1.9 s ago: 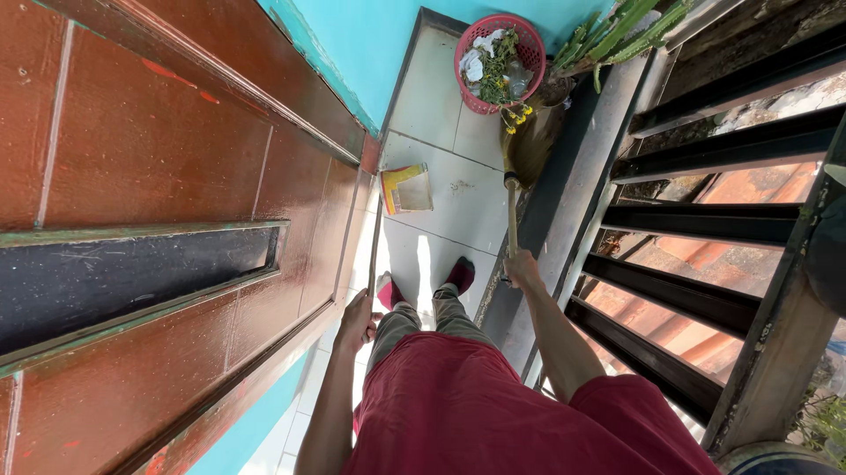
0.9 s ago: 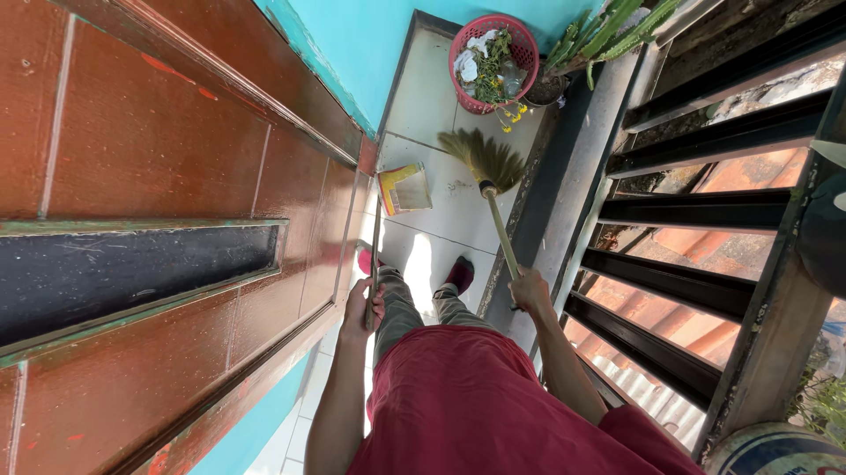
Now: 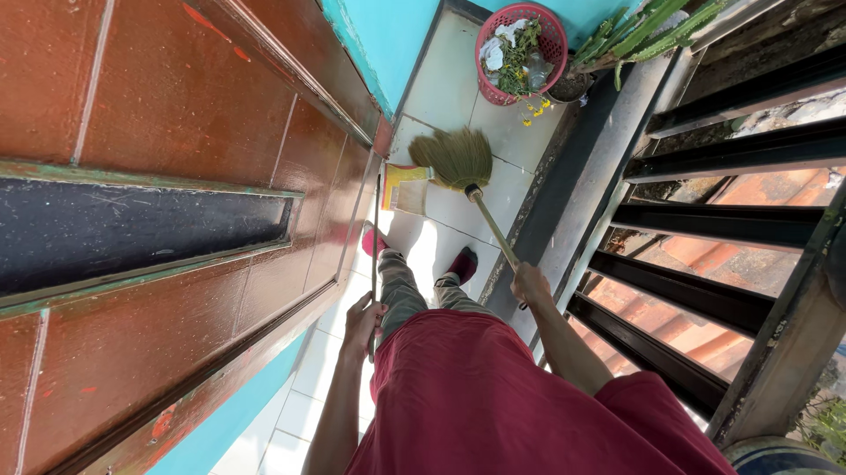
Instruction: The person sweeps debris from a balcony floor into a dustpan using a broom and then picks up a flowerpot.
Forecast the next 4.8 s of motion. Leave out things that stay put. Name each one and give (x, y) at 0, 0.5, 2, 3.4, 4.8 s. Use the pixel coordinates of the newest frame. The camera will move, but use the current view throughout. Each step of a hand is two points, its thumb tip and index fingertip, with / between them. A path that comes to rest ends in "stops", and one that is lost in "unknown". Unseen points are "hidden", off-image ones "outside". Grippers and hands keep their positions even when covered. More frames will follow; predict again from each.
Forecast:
grass broom: (473, 191) (476, 156) (497, 210) (534, 196) (525, 179)
yellow long-handled dustpan: (403, 190) (418, 159) (448, 108) (436, 186) (443, 180)
left hand: (380, 313)/(370, 293) (379, 310)/(382, 283) (390, 294)/(396, 262) (427, 284)/(429, 285) (430, 268)/(430, 274)
right hand: (516, 282)/(515, 266) (518, 307)/(524, 285) (558, 296)/(555, 287) (553, 306)/(560, 290) (574, 299)/(566, 292)

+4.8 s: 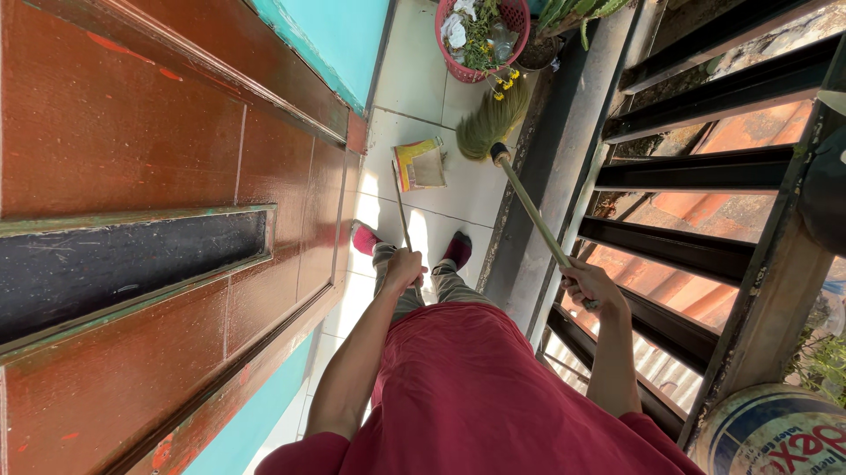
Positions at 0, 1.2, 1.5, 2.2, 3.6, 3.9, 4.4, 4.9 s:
grass broom: (500, 153) (492, 160) (450, 166) (435, 137) (464, 173) (454, 168) (441, 166) (468, 187)
yellow long-handled dustpan: (418, 165) (418, 165) (416, 167) (387, 193) outside outside outside outside
left hand: (416, 256)/(418, 261) (409, 265)/(412, 265) (410, 269)/(413, 263) (358, 345)/(351, 321) (415, 196)/(400, 165) (416, 183)/(407, 181) (348, 187)/(339, 192) (345, 207)/(332, 221)
right hand: (563, 268)/(555, 262) (518, 252)/(520, 239) (497, 249)/(492, 244) (502, 225)/(498, 218) (515, 291)/(514, 285) (492, 292)/(492, 281) (447, 253)/(444, 254) (481, 305)/(482, 292)

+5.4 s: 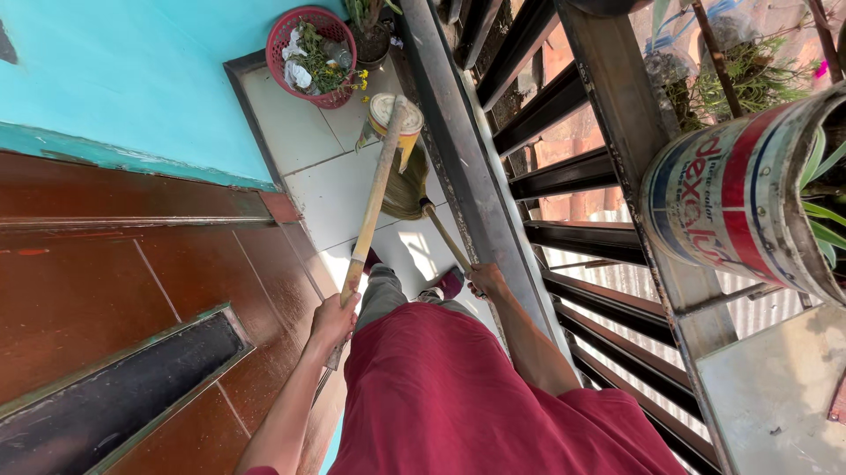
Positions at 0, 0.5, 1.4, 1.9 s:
grass broom: (426, 205) (417, 206) (416, 151) (432, 167)
yellow long-handled dustpan: (394, 121) (393, 136) (412, 66) (422, 89)
left hand: (359, 294)/(356, 310) (361, 205)/(363, 207) (542, 19)/(535, 15) (533, 71)/(536, 50)
right hand: (466, 274)/(462, 268) (485, 288)/(480, 277) (434, 244)/(438, 246) (451, 255)/(449, 264)

